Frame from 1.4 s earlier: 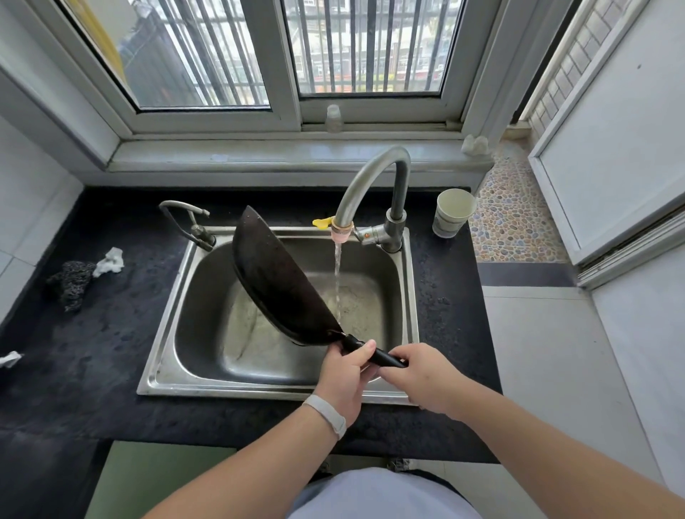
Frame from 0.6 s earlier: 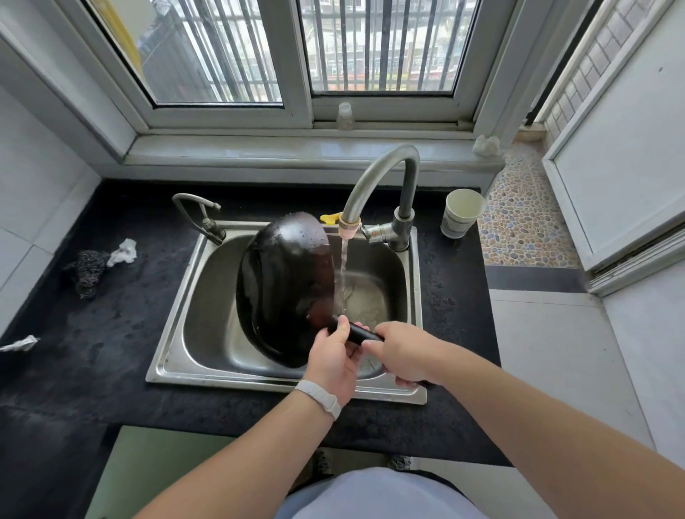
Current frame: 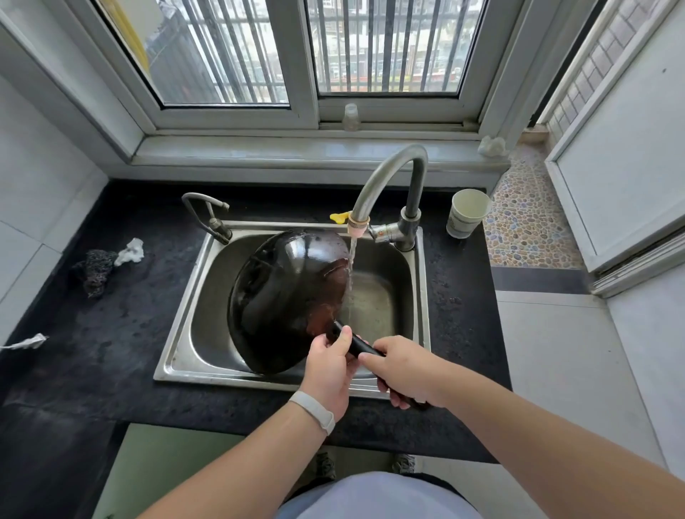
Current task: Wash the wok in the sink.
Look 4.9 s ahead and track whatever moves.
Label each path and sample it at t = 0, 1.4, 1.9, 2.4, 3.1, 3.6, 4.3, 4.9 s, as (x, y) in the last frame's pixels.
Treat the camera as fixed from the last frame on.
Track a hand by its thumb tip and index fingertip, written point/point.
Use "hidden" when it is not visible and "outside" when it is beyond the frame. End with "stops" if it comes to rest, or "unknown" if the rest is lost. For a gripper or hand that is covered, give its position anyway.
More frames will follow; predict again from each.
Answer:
dark wok with black handle: (287, 300) (335, 324) (342, 324) (336, 310) (343, 296) (360, 287) (369, 287) (358, 290)
left hand: (346, 329)/(351, 330) (395, 385)/(390, 372) (405, 388)/(397, 374) (400, 363)/(392, 356) (411, 354)/(395, 349) (417, 362)/(402, 353) (423, 382)/(408, 366) (418, 389)/(412, 368)
right hand: (361, 354)/(369, 368) (393, 418)/(391, 423) (409, 425)/(402, 423) (401, 398)/(396, 402) (401, 400)/(403, 395) (405, 394)/(410, 394) (424, 431)/(419, 417) (419, 439)/(410, 416)

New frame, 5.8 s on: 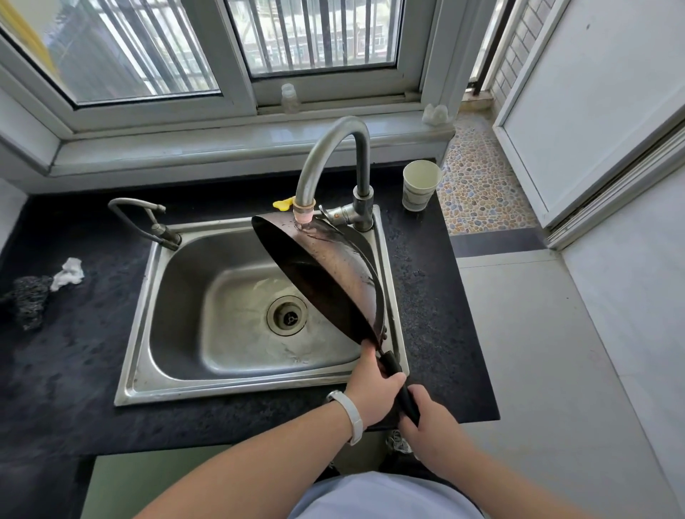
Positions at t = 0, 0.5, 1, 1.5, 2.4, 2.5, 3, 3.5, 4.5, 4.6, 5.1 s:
dark wok with black handle: (323, 273) (316, 280) (315, 277) (306, 285) (314, 276) (316, 276) (322, 273) (315, 277) (252, 299) (246, 302) (203, 303)
left hand: (403, 372)/(387, 341) (399, 371)/(381, 344) (400, 358)/(382, 330) (405, 362)/(399, 370) (401, 363)/(390, 347) (401, 361)/(388, 334) (398, 360)/(384, 332) (398, 361)/(384, 333) (350, 350)/(355, 347) (344, 350)/(350, 349) (312, 347)/(299, 327)
right hand: (403, 419)/(402, 408) (395, 407)/(397, 402) (398, 406)/(399, 406) (400, 410)/(408, 407) (399, 409)/(407, 411) (400, 408)/(408, 410) (401, 408)/(408, 410) (397, 407)/(406, 412) (362, 388)/(373, 390) (355, 390)/(367, 393) (324, 395)/(336, 402)

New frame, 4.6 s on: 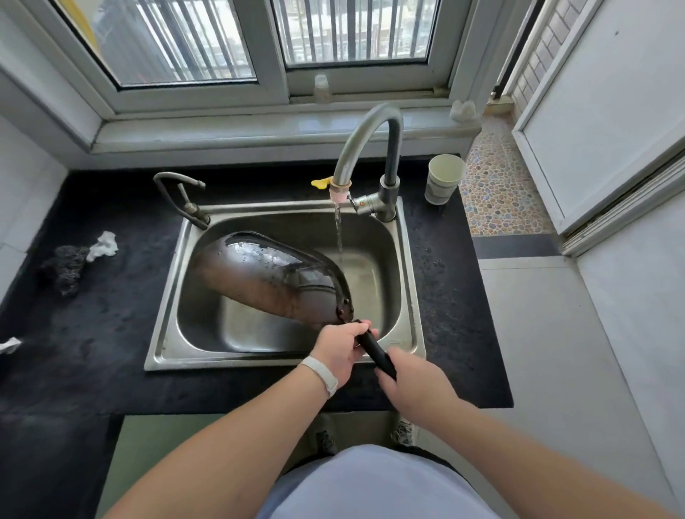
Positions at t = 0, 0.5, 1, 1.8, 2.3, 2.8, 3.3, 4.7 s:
dark wok with black handle: (275, 278) (236, 276) (235, 267) (246, 246) (258, 239) (257, 232) (261, 230) (263, 238)
left hand: (366, 330)/(372, 329) (336, 324)/(324, 306) (323, 317)/(301, 297) (324, 303)/(305, 283) (331, 299)/(321, 279) (304, 249)/(307, 239) (345, 214)/(351, 201) (313, 304)/(322, 307)
right hand: (375, 367)/(387, 371) (347, 369)/(357, 377) (324, 363)/(336, 372) (324, 339)/(325, 339) (334, 326)/(330, 329) (335, 323)/(331, 326) (335, 318)/(335, 320) (343, 318)/(338, 319)

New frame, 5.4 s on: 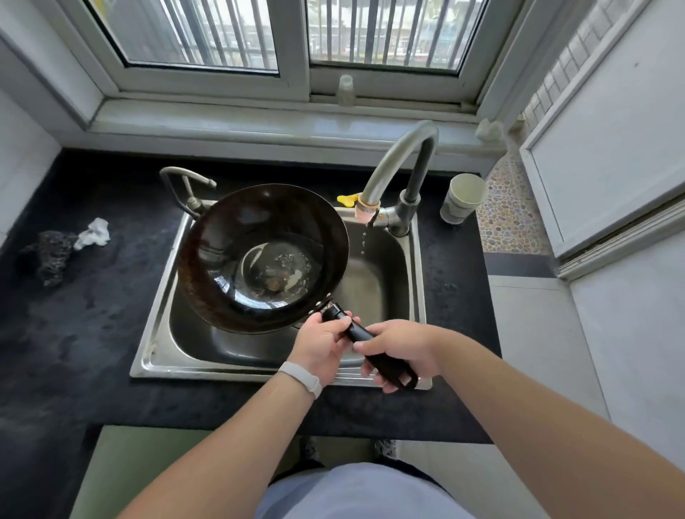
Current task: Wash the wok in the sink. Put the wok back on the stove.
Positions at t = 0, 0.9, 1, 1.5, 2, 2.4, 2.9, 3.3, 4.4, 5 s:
dark wok with black handle: (263, 258) (279, 267) (285, 271) (299, 327) outside outside hidden hidden hidden hidden
left hand: (348, 321)/(345, 311) (356, 355)/(352, 339) (363, 357)/(359, 341) (405, 387)/(396, 369) (349, 487)/(327, 473) outside outside unknown
right hand: (352, 348)/(350, 350) (353, 383)/(354, 385) (362, 385)/(364, 389) (425, 418)/(411, 413) outside/(380, 518) outside outside unknown

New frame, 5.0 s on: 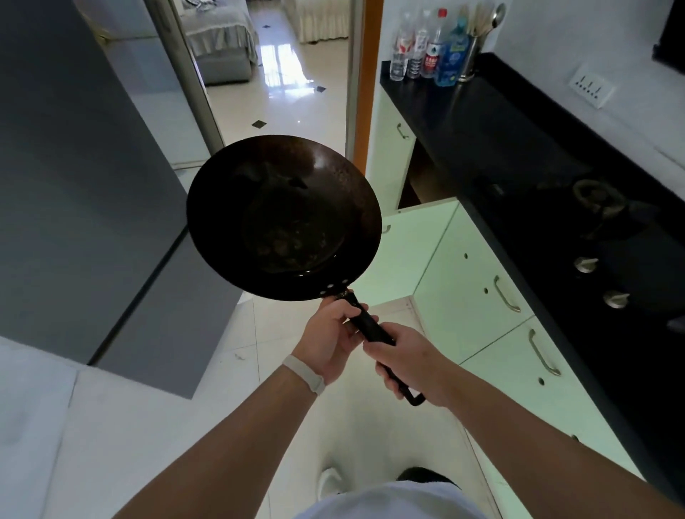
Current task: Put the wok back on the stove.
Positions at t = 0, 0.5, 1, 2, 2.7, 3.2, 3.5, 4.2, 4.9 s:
dark wok with black handle: (284, 217) (282, 125) (266, 66) (352, 41) (455, 45) (500, 53) (514, 62) (529, 85) (527, 89)
left hand: (358, 314)/(360, 298) (338, 194)/(338, 194) (314, 129)/(317, 131) (352, 90)/(358, 94) (424, 91)/(434, 91) (446, 86)/(458, 91) (456, 91)/(468, 96) (469, 105)/(480, 113) (472, 103)/(482, 118)
right hand: (368, 350)/(367, 352) (347, 224)/(343, 227) (321, 154)/(320, 159) (344, 101)/(344, 103) (413, 96)/(412, 101) (433, 87)/(432, 87) (443, 90)/(442, 92) (457, 102)/(458, 103) (461, 98)/(460, 107)

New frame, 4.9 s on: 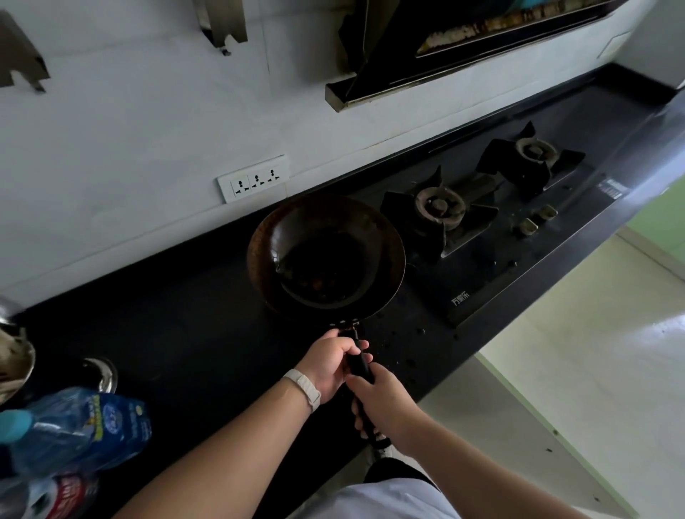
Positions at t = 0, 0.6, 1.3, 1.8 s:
dark wok with black handle: (326, 261) (326, 271) (332, 283) (331, 291)
left hand: (353, 353)/(352, 331) (295, 389)/(305, 374) (191, 388)/(187, 366) (185, 388)/(169, 360)
right hand: (348, 378)/(350, 375) (315, 382)/(318, 341) (246, 375)/(247, 328) (269, 383)/(267, 334)

